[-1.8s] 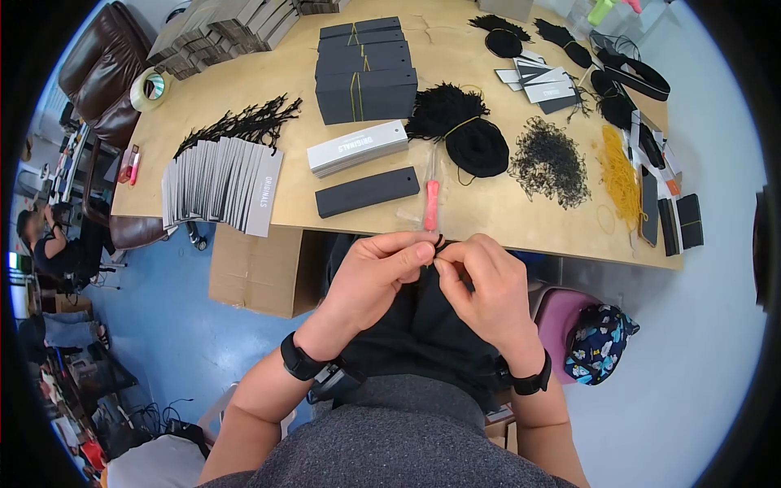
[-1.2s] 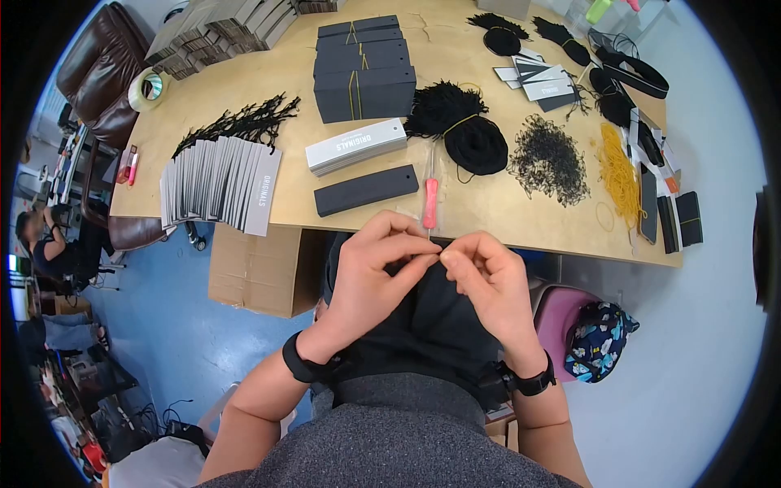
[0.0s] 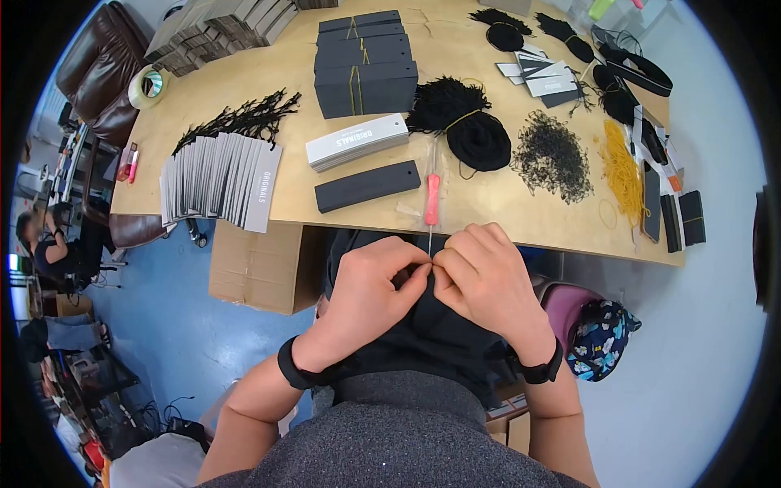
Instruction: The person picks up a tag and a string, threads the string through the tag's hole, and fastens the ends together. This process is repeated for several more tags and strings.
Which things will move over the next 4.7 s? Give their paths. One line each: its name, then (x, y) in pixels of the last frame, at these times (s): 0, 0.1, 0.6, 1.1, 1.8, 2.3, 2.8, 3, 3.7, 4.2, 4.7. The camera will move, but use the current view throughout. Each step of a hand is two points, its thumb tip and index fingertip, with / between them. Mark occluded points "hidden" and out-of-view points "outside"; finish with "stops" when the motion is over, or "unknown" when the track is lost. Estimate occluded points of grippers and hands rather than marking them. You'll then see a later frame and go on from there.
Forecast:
light grey ORIGINALS tag: (356, 135) (356, 135) (356, 135) (356, 135) (356, 135) (356, 135) (369, 127) (368, 127) (380, 174) (402, 265) (409, 267)
black string: (432, 261) (433, 257) (434, 254) (437, 256) (457, 259) (427, 244) (447, 246) (448, 257) (451, 263) (474, 257) (428, 271)
left hand: (423, 266)/(423, 260) (421, 264)/(422, 257) (424, 257)/(430, 251) (426, 260)/(434, 252) (428, 262)/(443, 257) (408, 246)/(420, 223) (370, 138)/(366, 111) (367, 138)/(362, 116) (375, 187)/(371, 163) (396, 281)/(406, 248) (405, 282)/(412, 249)
right hand: (441, 269)/(448, 266) (444, 268)/(447, 261) (441, 266)/(451, 259) (444, 263)/(451, 256) (470, 263)/(478, 256) (477, 253)/(478, 211) (452, 254)/(453, 251) (453, 264)/(456, 260) (455, 272)/(458, 267) (477, 263)/(479, 261) (445, 281)/(448, 276)

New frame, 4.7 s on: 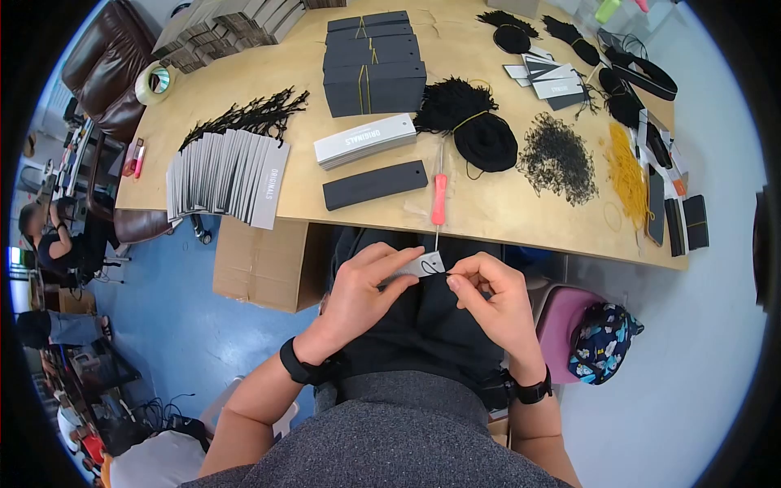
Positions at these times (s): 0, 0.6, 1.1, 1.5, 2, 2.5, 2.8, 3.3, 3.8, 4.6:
light grey ORIGINALS tag: (415, 266) (416, 259) (403, 291) (401, 292) (394, 278) (391, 281) (393, 294) (323, 187) (275, 164) (274, 185)
black string: (434, 270) (448, 263) (429, 287) (427, 287) (416, 292) (445, 271) (472, 297) (376, 196) (302, 124) (308, 123)
left hand: (411, 281)/(419, 248) (420, 267)/(428, 248) (406, 301)/(421, 282) (401, 302)/(418, 286) (396, 290)/(410, 275) (394, 295)/(414, 269) (395, 301)/(413, 260) (320, 183)/(323, 127) (263, 177)/(265, 138) (450, 222)/(467, 230)
right hand: (451, 280)/(454, 276) (457, 269)/(459, 271) (440, 293)/(436, 277) (435, 273)/(435, 279) (420, 305)/(423, 282) (458, 273)/(459, 265) (517, 260)/(502, 261) (526, 236)/(499, 216) (482, 226)/(482, 210) (435, 311)/(430, 293)

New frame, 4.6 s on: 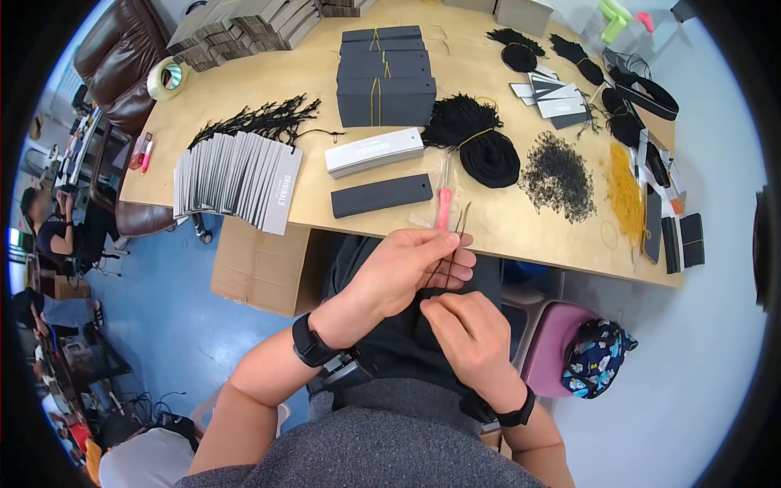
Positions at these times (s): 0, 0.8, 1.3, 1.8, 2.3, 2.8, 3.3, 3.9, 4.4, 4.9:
black string: (449, 254) (453, 275) (456, 276) (441, 266) (443, 260) (442, 264) (442, 263) (443, 264) (442, 264) (434, 268)
small dark safety pin: hidden hidden hidden hidden (473, 249) (456, 262) (456, 265) (456, 266) (447, 245) (451, 247)
left hand: (453, 234)/(468, 243) (441, 275)/(452, 275) (447, 284)/(455, 285) (437, 268)/(439, 264) (437, 262)/(440, 258) (433, 268)/(437, 264) (433, 269)/(438, 264) (433, 268)/(438, 263) (435, 263)/(439, 261) (421, 268)/(429, 265)
right hand: (435, 320)/(432, 301) (470, 276)/(474, 261) (464, 280)/(465, 276) (542, 216)/(545, 212) (480, 251)/(470, 267) (462, 255)/(456, 278) (463, 256)/(455, 278) (464, 257)/(454, 277) (462, 265)/(466, 252) (460, 259)/(468, 252)

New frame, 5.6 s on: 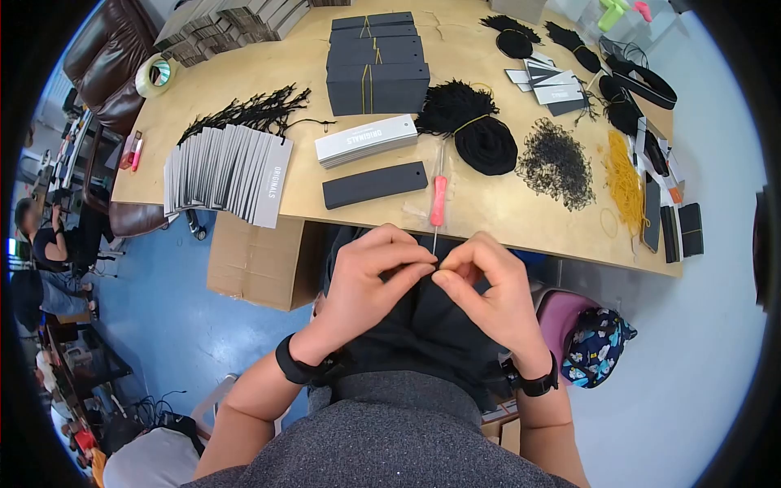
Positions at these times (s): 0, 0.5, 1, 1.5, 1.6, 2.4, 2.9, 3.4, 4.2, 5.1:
light grey ORIGINALS tag: (366, 135) (366, 135) (366, 135) (366, 135) (366, 135) (366, 135) (366, 135) (366, 135) (389, 172) (398, 202)
black string: (436, 266) (436, 275) (431, 277) (433, 262) (430, 263) (445, 264) (450, 257) (428, 241) (452, 273) (461, 282)
left hand: (423, 270)/(429, 258) (427, 270)/(434, 274) (428, 277)/(436, 279) (420, 265)/(421, 262) (420, 265)/(424, 261) (425, 273)/(437, 259) (410, 264)/(421, 250) (416, 251)/(425, 229) (390, 182)/(386, 157) (395, 214)/(394, 185)
right hand: (440, 277)/(450, 267) (450, 271)/(449, 258) (443, 284)/(444, 272) (450, 265)/(452, 256) (442, 272)/(448, 264) (448, 273)/(455, 269) (480, 263)/(486, 260) (429, 263)/(432, 235) (454, 280)/(458, 275) (463, 287)/(467, 282)

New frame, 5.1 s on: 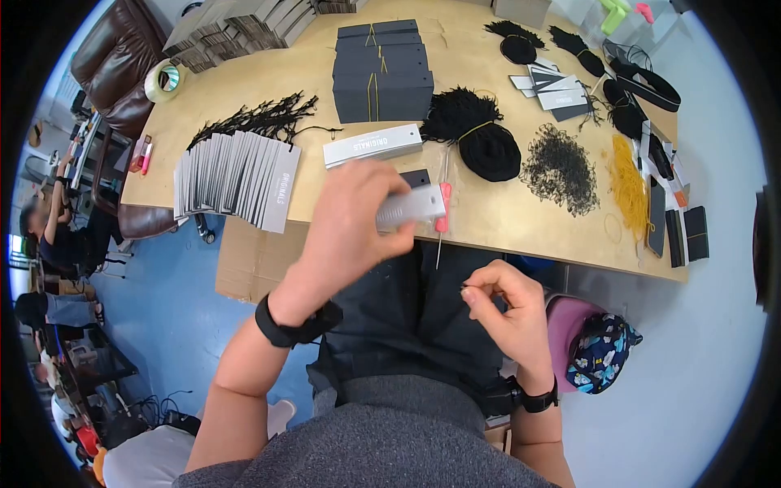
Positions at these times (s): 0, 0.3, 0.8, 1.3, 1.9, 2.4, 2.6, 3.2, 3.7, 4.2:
light grey ORIGINALS tag: (403, 209) (410, 270) (416, 271) (419, 267) (422, 259) (408, 298) (411, 299) (400, 290) (395, 285) (394, 282)
black string: (464, 287) (479, 282) (433, 280) (458, 273) (450, 266) (430, 299) (431, 295) (422, 298) (416, 293) (412, 291)
left hand: (400, 220)/(398, 192) (413, 285)/(414, 257) (424, 283)/(429, 268) (426, 271)/(431, 260) (425, 265)/(433, 255) (414, 308)/(426, 293) (413, 309)/(428, 291) (403, 304)/(414, 291) (404, 295)/(414, 278) (403, 291)/(411, 274)
right hand: (466, 292)/(470, 287) (482, 285)/(486, 285) (448, 296)/(450, 293) (472, 279)/(472, 282) (458, 272)/(459, 276) (447, 303)/(442, 282) (458, 283)/(450, 263) (438, 300)/(451, 327) (426, 303)/(428, 319) (423, 310)/(428, 328)

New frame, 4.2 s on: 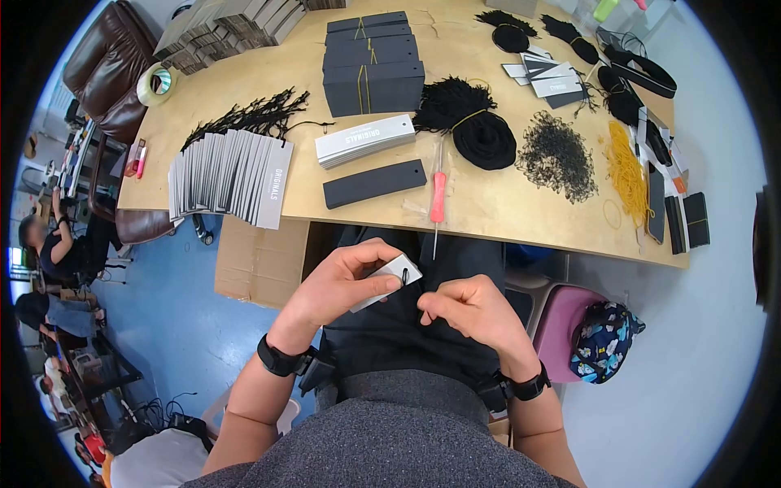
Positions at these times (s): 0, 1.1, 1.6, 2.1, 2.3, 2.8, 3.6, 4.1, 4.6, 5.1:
light grey ORIGINALS tag: (390, 274) (393, 267) (393, 267) (402, 280) (404, 287) (307, 188) (260, 165) (258, 178) stops
black string: (410, 283) (412, 276) (418, 279) (469, 260) (486, 261) (305, 122) (292, 119) stops
black string: hidden hidden hidden hidden hidden hidden hidden (472, 212) (454, 213) (453, 233)
left hand: (400, 283)/(407, 266) (397, 278)/(406, 260) (400, 282)/(409, 264) (408, 291)/(423, 259) (400, 298)/(425, 265) (312, 171)/(314, 134) (250, 163)/(242, 134) (452, 211)/(471, 221) (448, 220)/(462, 230) (431, 245)/(447, 252)
right hand: (421, 302)/(427, 320) (425, 287)/(427, 293) (416, 281)/(415, 274) (518, 242)/(515, 234) (545, 233)/(534, 235) (509, 244)/(488, 226) (496, 174)/(497, 161) (458, 255)/(464, 248) (429, 305)/(431, 290) (471, 232)/(465, 229)

